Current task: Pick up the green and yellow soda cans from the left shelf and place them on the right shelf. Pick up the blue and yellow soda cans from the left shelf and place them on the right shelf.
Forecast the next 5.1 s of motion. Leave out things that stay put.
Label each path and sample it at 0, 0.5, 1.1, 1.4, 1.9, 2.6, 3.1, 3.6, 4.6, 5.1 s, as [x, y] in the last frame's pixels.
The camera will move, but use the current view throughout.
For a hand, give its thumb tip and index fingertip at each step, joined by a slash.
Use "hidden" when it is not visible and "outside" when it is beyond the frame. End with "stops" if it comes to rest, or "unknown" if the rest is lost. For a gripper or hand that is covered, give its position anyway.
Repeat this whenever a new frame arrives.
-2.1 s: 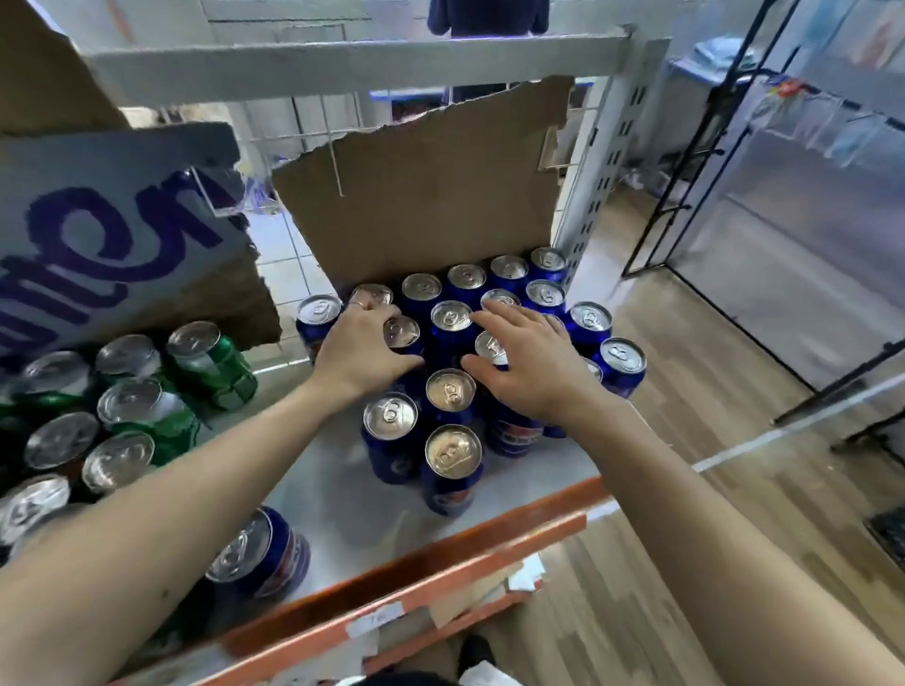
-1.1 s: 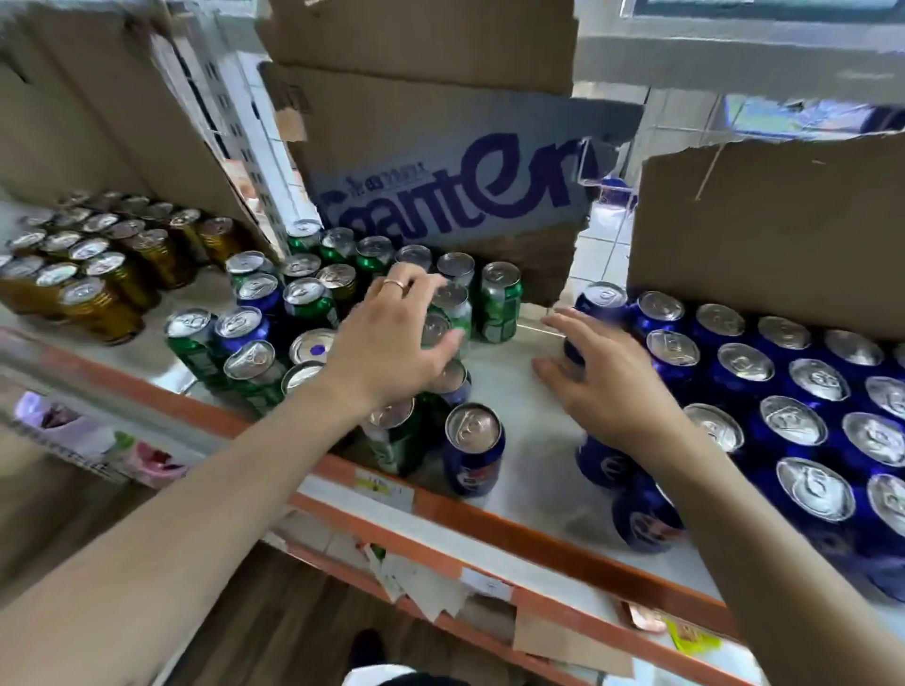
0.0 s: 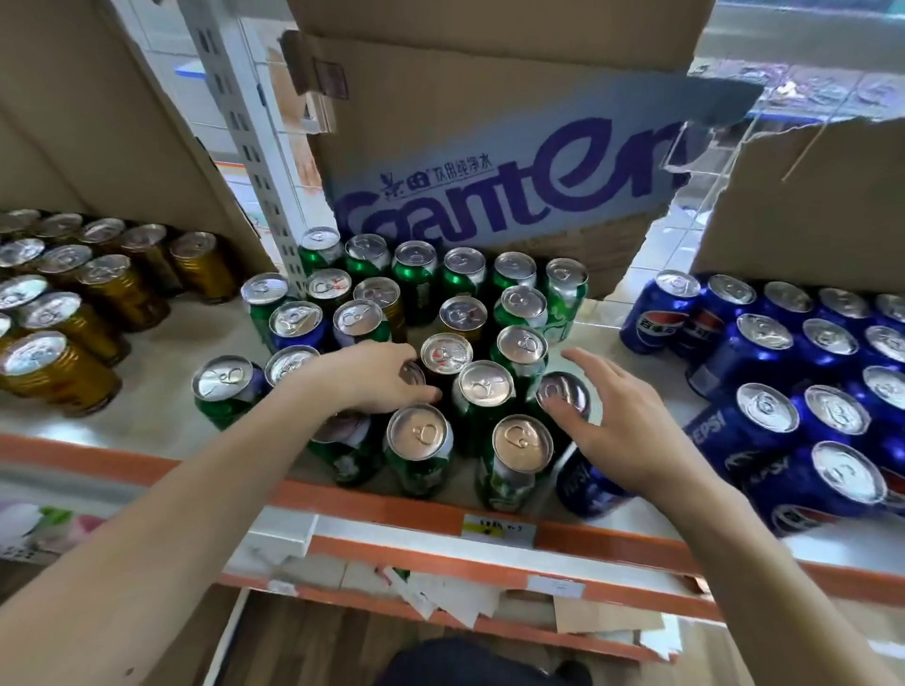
gold Red Bull can: [412, 379] [391, 373] [464, 304] [546, 340] [748, 467] outside outside outside outside outside
blue Pepsi can: [587, 485] [587, 485] [649, 457] [752, 447] outside outside outside outside hidden hidden
left hand: [441, 396]/[406, 379] [433, 355]/[416, 348] [421, 284]/[489, 310] [498, 329]/[580, 346] [719, 423]/[736, 451] outside outside outside outside/[196, 608] outside
right hand: [548, 397]/[560, 345] [576, 447]/[596, 381] [660, 441]/[669, 405] [861, 405]/[728, 412] outside/[902, 514] outside outside outside outside/[369, 532] outside

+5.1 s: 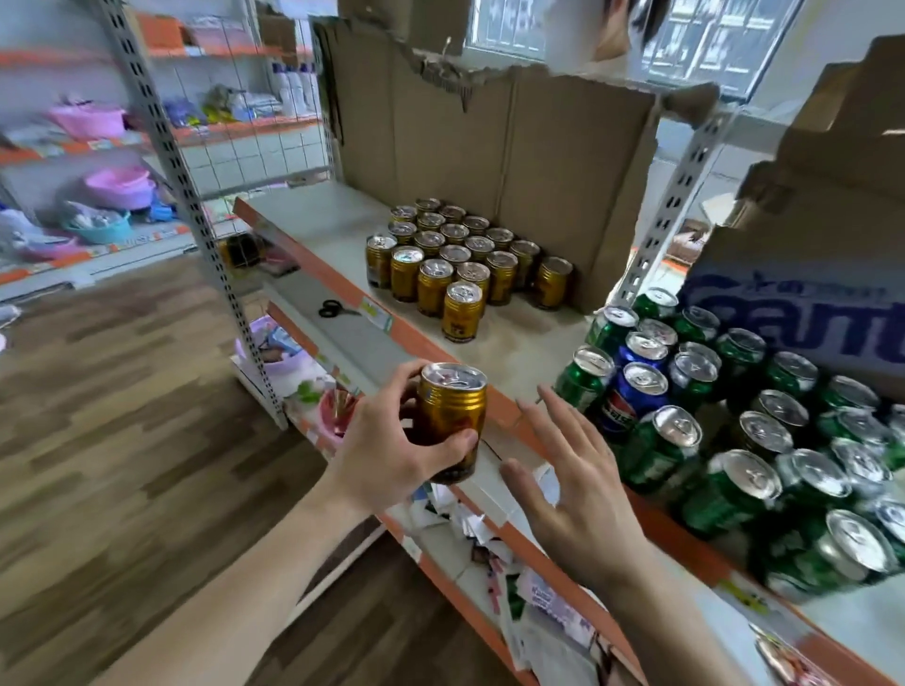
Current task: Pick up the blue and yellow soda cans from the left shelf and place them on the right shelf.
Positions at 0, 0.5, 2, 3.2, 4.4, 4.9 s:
gold Red Bull can: [450, 420] [480, 323] [531, 291] stops
left hand: [477, 438]/[451, 372] [500, 333]/[485, 278] [528, 296]/[549, 261] [617, 330]/[620, 310] [620, 381]/[613, 363] [635, 355]/[663, 328]
right hand: [503, 462]/[517, 393] [518, 323]/[532, 287] [545, 287]/[551, 296] [658, 364]/[697, 336] [695, 419]/[722, 386] [731, 395]/[763, 374]

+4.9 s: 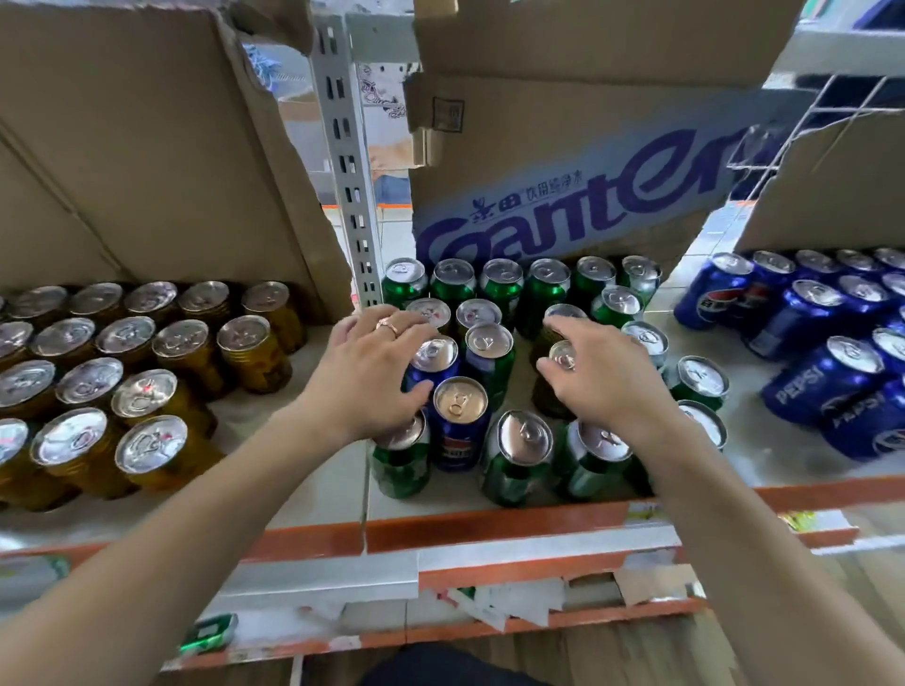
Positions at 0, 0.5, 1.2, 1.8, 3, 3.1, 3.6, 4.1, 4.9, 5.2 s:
blue Pepsi can: [431, 365] [433, 366] [589, 292] outside outside outside outside outside stops
gold Red Bull can: [556, 379] [555, 375] [773, 330] outside outside outside outside outside outside outside
left hand: [430, 378]/[434, 323] [436, 389]/[452, 332] [595, 205]/[630, 260] outside outside outside outside outside outside outside/[810, 663]
right hand: [539, 360]/[546, 315] [553, 388]/[571, 337] [846, 264]/[756, 268] outside outside outside outside outside outside outside

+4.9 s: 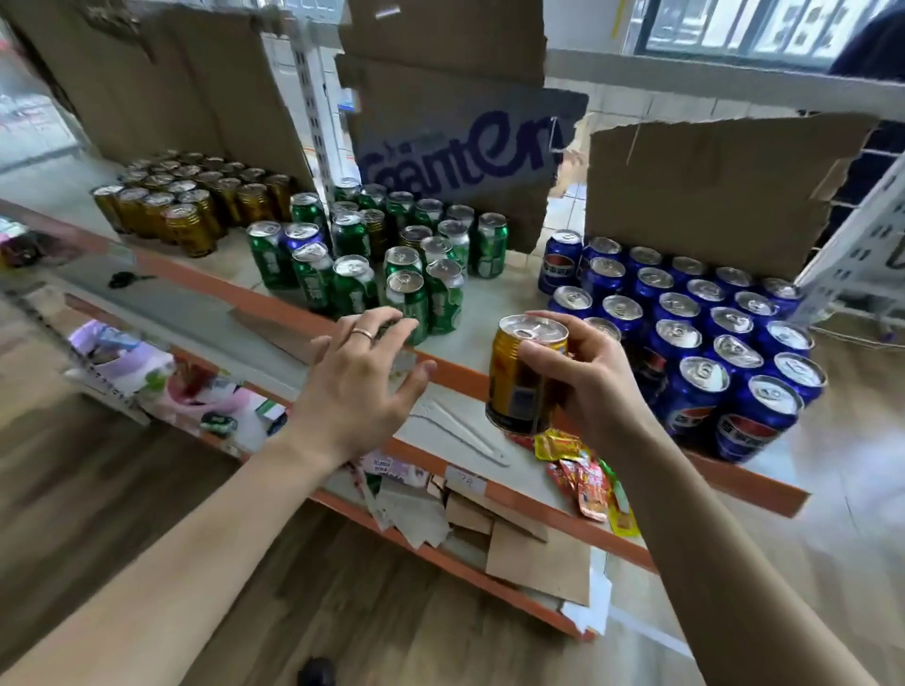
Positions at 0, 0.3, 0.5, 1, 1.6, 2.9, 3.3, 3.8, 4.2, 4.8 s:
gold Red Bull can: [525, 373] [360, 324] [276, 298] [182, 261] [210, 208] [248, 225] [239, 217] stops
left hand: [428, 361]/[412, 324] [261, 309]/[259, 276] [162, 282]/[171, 258] [73, 250]/[89, 230] [130, 201]/[134, 176] [196, 204]/[215, 193] [192, 201]/[210, 193] [187, 182]/[221, 175] [206, 211]/[249, 204] [238, 236]/[272, 221]
right hand: [521, 355]/[523, 321] [316, 309]/[340, 269] [223, 281]/[250, 245] [133, 237]/[154, 191] [180, 196]/[189, 165] [221, 215]/[235, 196] [208, 208]/[227, 196] [198, 184]/[236, 173] [215, 218]/[257, 203] [268, 243]/[303, 218]

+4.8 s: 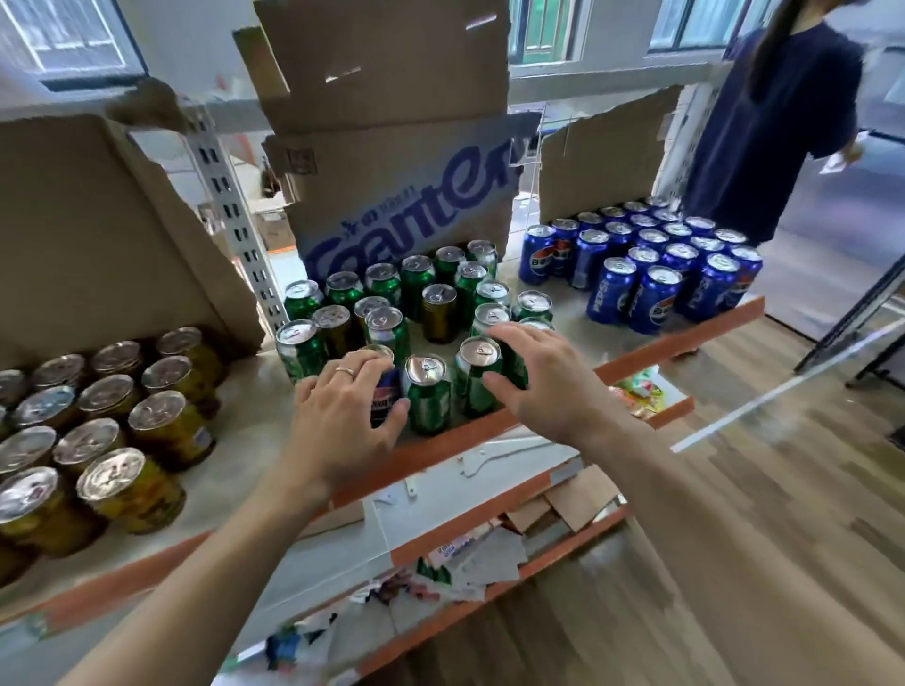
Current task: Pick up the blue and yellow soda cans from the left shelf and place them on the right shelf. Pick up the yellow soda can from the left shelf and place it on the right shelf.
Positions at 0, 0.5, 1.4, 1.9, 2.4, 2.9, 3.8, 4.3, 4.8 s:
blue Pepsi can: [382, 385] [382, 378] [341, 298] [473, 253] [735, 314] [797, 356] [626, 208] [607, 240] [625, 243]
gold Red Bull can: [440, 313] [440, 313] [433, 298] [593, 258] [895, 347] outside [726, 234] [713, 221] [698, 215]
left hand: [407, 401]/[394, 362] [397, 368]/[379, 325] [344, 277]/[333, 260] [481, 187]/[496, 228] [781, 246]/[773, 294] [824, 299]/[808, 322] [638, 187]/[598, 188] [604, 240]/[575, 234] [605, 239]/[578, 245]
right hand: [486, 373]/[486, 324] [451, 317]/[450, 280] [429, 310]/[448, 267] [579, 209]/[611, 225] outside/[877, 306] outside [728, 201]/[712, 208] [721, 188]/[697, 191] [705, 189]/[673, 193]

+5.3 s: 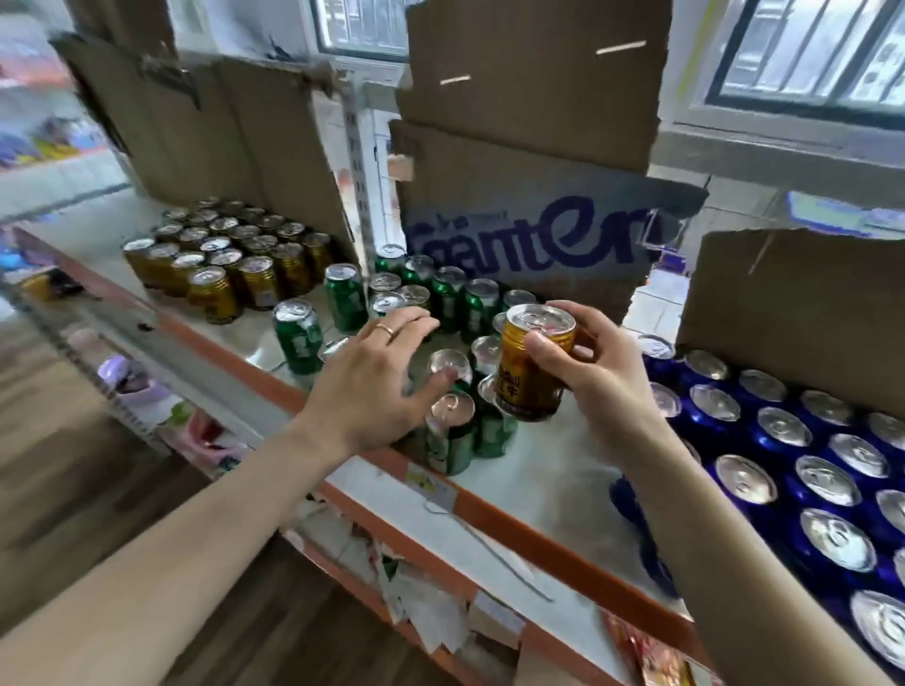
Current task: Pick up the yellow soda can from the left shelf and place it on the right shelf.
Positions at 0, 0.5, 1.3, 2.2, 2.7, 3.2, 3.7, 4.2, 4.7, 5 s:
gold Red Bull can: [533, 362] [231, 325] [204, 301] [243, 295] [245, 299] stops
gold Red Bull can: hidden hidden [384, 294] [384, 294] [384, 294] [384, 294] [384, 294] [388, 295] [385, 271] [330, 200]
gold Red Bull can: [419, 312] [419, 312] [419, 312] [419, 312] [419, 312] [419, 312] [419, 312] [417, 304] [421, 273] [392, 209]
left hand: [454, 366]/[436, 319] [136, 323]/[147, 294] [141, 305]/[141, 283] [207, 295]/[232, 265] [217, 310]/[237, 272] [211, 297]/[237, 269] [324, 258]/[341, 229] [382, 289]/[381, 275] [384, 267]/[389, 243] [322, 193]/[339, 181]
right hand: [527, 342]/[542, 305] [205, 311]/[237, 276] [183, 300]/[204, 276] [230, 299]/[244, 278] [228, 304]/[259, 280] [222, 304]/[246, 279] [364, 240]/[388, 236] [392, 295]/[420, 294] [396, 246]/[434, 243] [378, 167]/[401, 187]

